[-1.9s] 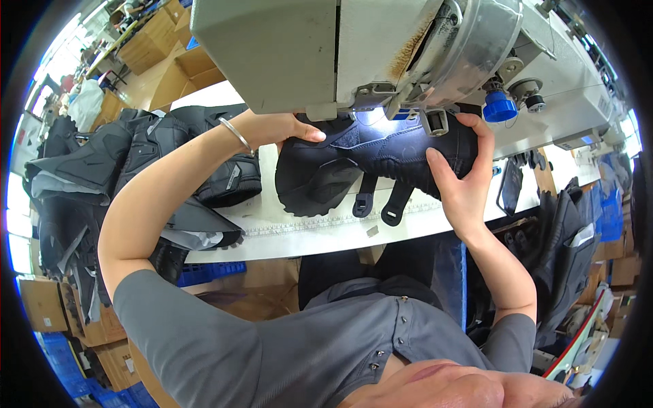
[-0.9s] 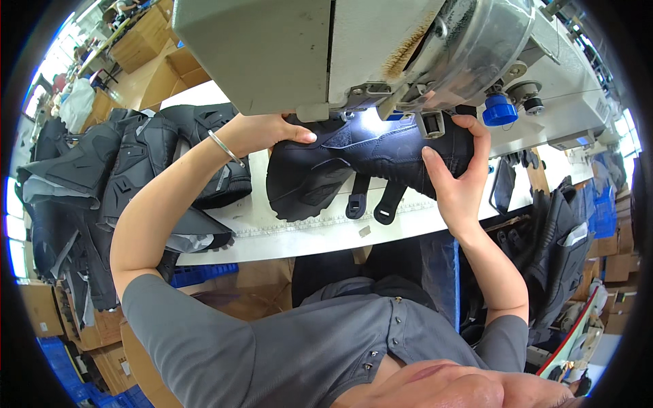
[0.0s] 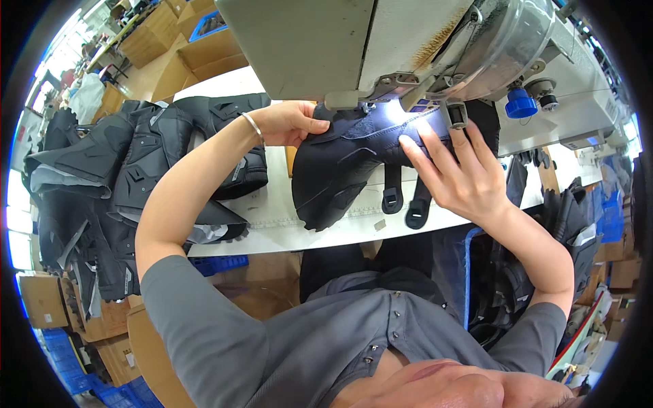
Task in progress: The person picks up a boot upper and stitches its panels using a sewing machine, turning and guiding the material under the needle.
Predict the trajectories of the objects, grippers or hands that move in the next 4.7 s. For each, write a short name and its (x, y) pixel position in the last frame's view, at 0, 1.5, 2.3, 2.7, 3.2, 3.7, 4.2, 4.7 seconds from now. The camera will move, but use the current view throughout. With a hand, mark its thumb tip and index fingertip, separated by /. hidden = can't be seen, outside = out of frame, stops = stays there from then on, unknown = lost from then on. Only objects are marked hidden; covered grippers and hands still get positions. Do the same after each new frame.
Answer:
left hand: (323, 122)/(330, 124) (340, 143)/(334, 153) (345, 140)/(356, 149) (348, 144)/(358, 147) (359, 148)/(356, 157) (359, 146)/(357, 153) (359, 141)/(360, 147) (343, 123)/(349, 142)
right hand: (432, 160)/(419, 138) (435, 126)/(430, 114) (420, 174)/(423, 163) (413, 142)/(407, 116) (391, 115)/(401, 106) (392, 113)/(401, 102) (387, 114)/(391, 106) (384, 111)/(380, 106)

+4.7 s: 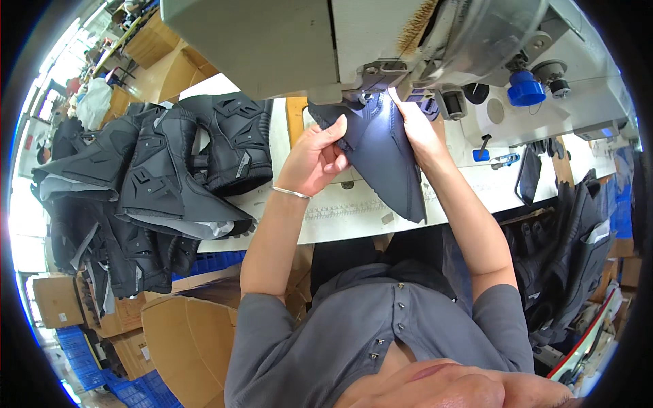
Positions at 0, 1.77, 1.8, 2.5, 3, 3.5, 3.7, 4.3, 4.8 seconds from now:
black boot upper: (374, 136) (389, 125) (390, 124) (369, 115) (366, 114) (370, 109) (370, 108) (297, 132) (314, 171)
left hand: (343, 116)/(350, 135) (346, 106)/(353, 117) (348, 107)/(354, 117) (349, 123)/(346, 144) (320, 126)/(343, 103) (318, 118)/(342, 93) (317, 114)/(336, 95) (276, 110)/(252, 88) (275, 188)/(265, 148)
right hand: (390, 101)/(386, 96) (388, 92)/(381, 84) (391, 91)/(384, 84) (416, 134)/(392, 108) (419, 130)/(389, 105) (417, 115)/(397, 101) (414, 111)/(403, 102) (406, 84)/(408, 84) (369, 157)/(362, 155)

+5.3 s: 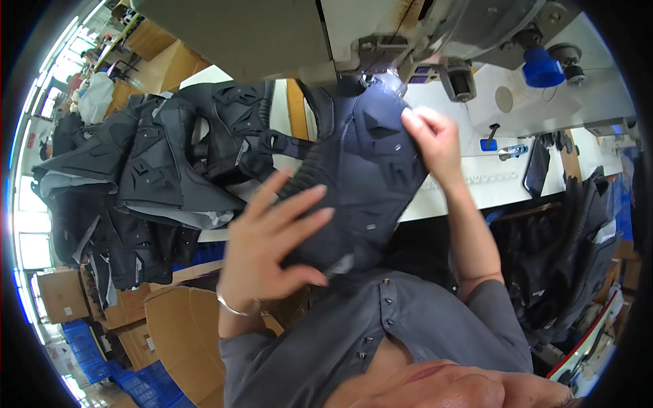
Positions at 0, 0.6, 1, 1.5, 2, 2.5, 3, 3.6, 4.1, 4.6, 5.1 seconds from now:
black boot upper: (355, 168) (390, 174) (391, 162) (398, 159) (391, 158) (372, 157) (348, 157) (341, 152) (333, 140) (333, 126) (341, 121)
left hand: (331, 277)/(323, 211) (411, 288)/(401, 244) (399, 261)/(403, 237) (404, 252)/(411, 229) (376, 237)/(393, 221) (320, 223)/(336, 209) (390, 259)/(360, 224) (383, 248)/(371, 210) (373, 240)/(368, 195) (359, 223)/(360, 171) (337, 211)/(343, 155)
right hand: (402, 117)/(401, 121) (393, 89)/(399, 94) (392, 86)/(397, 77) (397, 89)/(392, 68) (397, 89)/(388, 68) (398, 97)/(395, 88) (407, 96)/(402, 96) (405, 96)/(406, 91) (410, 87)/(406, 85) (406, 92)/(404, 73) (408, 93)/(405, 79)

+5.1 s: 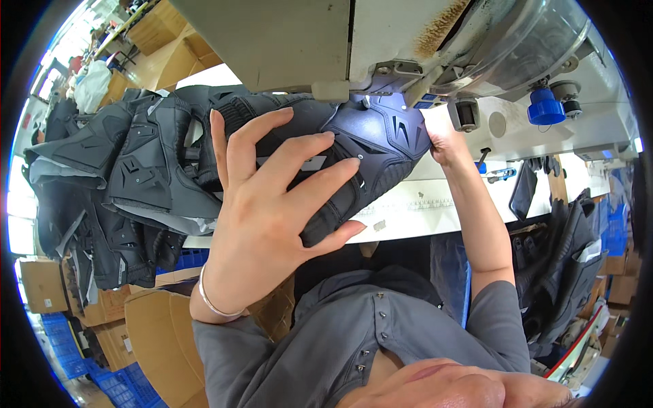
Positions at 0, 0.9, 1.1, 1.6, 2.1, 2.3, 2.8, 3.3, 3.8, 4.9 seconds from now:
black boot upper: (342, 138) (314, 127) (318, 127) (320, 125) (317, 122) (317, 120) (318, 118) (311, 117) (290, 173) (293, 172)
left hand: (334, 226)/(345, 172) (273, 154)/(276, 108) (286, 161)/(281, 116) (274, 147)/(269, 101) (276, 143)/(268, 100) (278, 145)/(271, 99) (282, 140)/(275, 98) (278, 142)/(265, 99) (284, 238)/(257, 218) (285, 234)/(266, 205)
right hand: (406, 115)/(404, 101) (406, 130)/(402, 132) (410, 129)/(404, 130) (403, 142)/(389, 141) (404, 136)/(388, 134) (404, 133)/(390, 130) (404, 127)/(392, 125) (396, 122)/(384, 130) (374, 159)/(368, 171) (372, 172)/(359, 171)

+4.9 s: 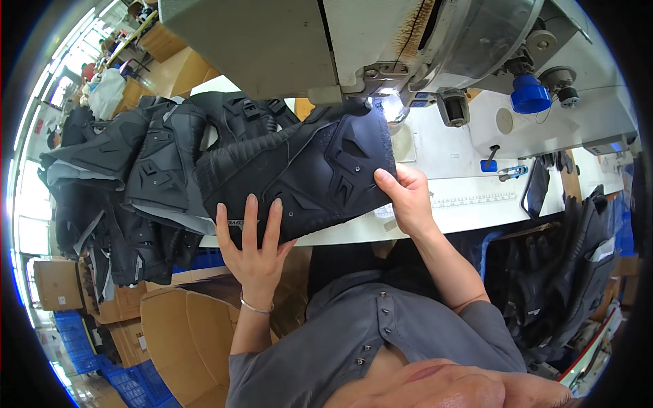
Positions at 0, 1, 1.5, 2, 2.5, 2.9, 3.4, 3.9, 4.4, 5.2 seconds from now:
black boot upper: (301, 173) (298, 154) (300, 127) (293, 118) (266, 186) (316, 271) (317, 179) (300, 161) (297, 158) (304, 149)
left hand: (295, 233)/(276, 205) (279, 210)/(280, 184) (258, 147)/(266, 116) (256, 129)/(264, 96) (193, 257)/(185, 218) (270, 288)/(267, 195) (333, 81)/(332, 86) (267, 239)/(292, 188) (253, 185)/(293, 165) (250, 181)/(290, 158)
right hand: (378, 172)/(366, 171) (373, 174)/(366, 165) (367, 166)/(371, 147) (371, 170)/(377, 142) (336, 221)/(336, 193) (338, 258)/(341, 236) (369, 150)/(358, 147) (374, 147)/(363, 140) (369, 151)/(359, 143) (364, 208)/(359, 208)

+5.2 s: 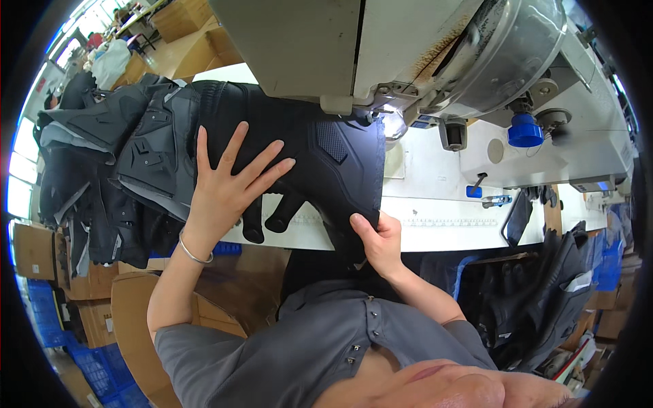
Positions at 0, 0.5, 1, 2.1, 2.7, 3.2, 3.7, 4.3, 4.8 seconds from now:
black boot upper: (301, 153) (308, 149) (312, 135) (83, 296) (139, 358) (182, 375) stops
black boot upper with gray lining: (155, 150) (155, 150) (155, 150) (155, 150) (155, 150) (145, 173) (94, 224) (279, 300) (336, 250)
left hand: (244, 176)/(287, 159) (234, 159)/(291, 135) (234, 114)/(286, 98) (119, 201)/(122, 167) (138, 310)/(110, 313) (174, 173)/(166, 181) (128, 218)/(137, 220) (295, 260)/(281, 248) (363, 206)/(361, 221)
right hand: (352, 218)/(346, 217) (365, 190)/(356, 199) (361, 152)/(354, 160) (335, 178)/(320, 166) (345, 202)/(336, 199) (343, 209)/(337, 207) (338, 208)/(332, 206) (313, 242)/(308, 226) (375, 217)/(396, 221)

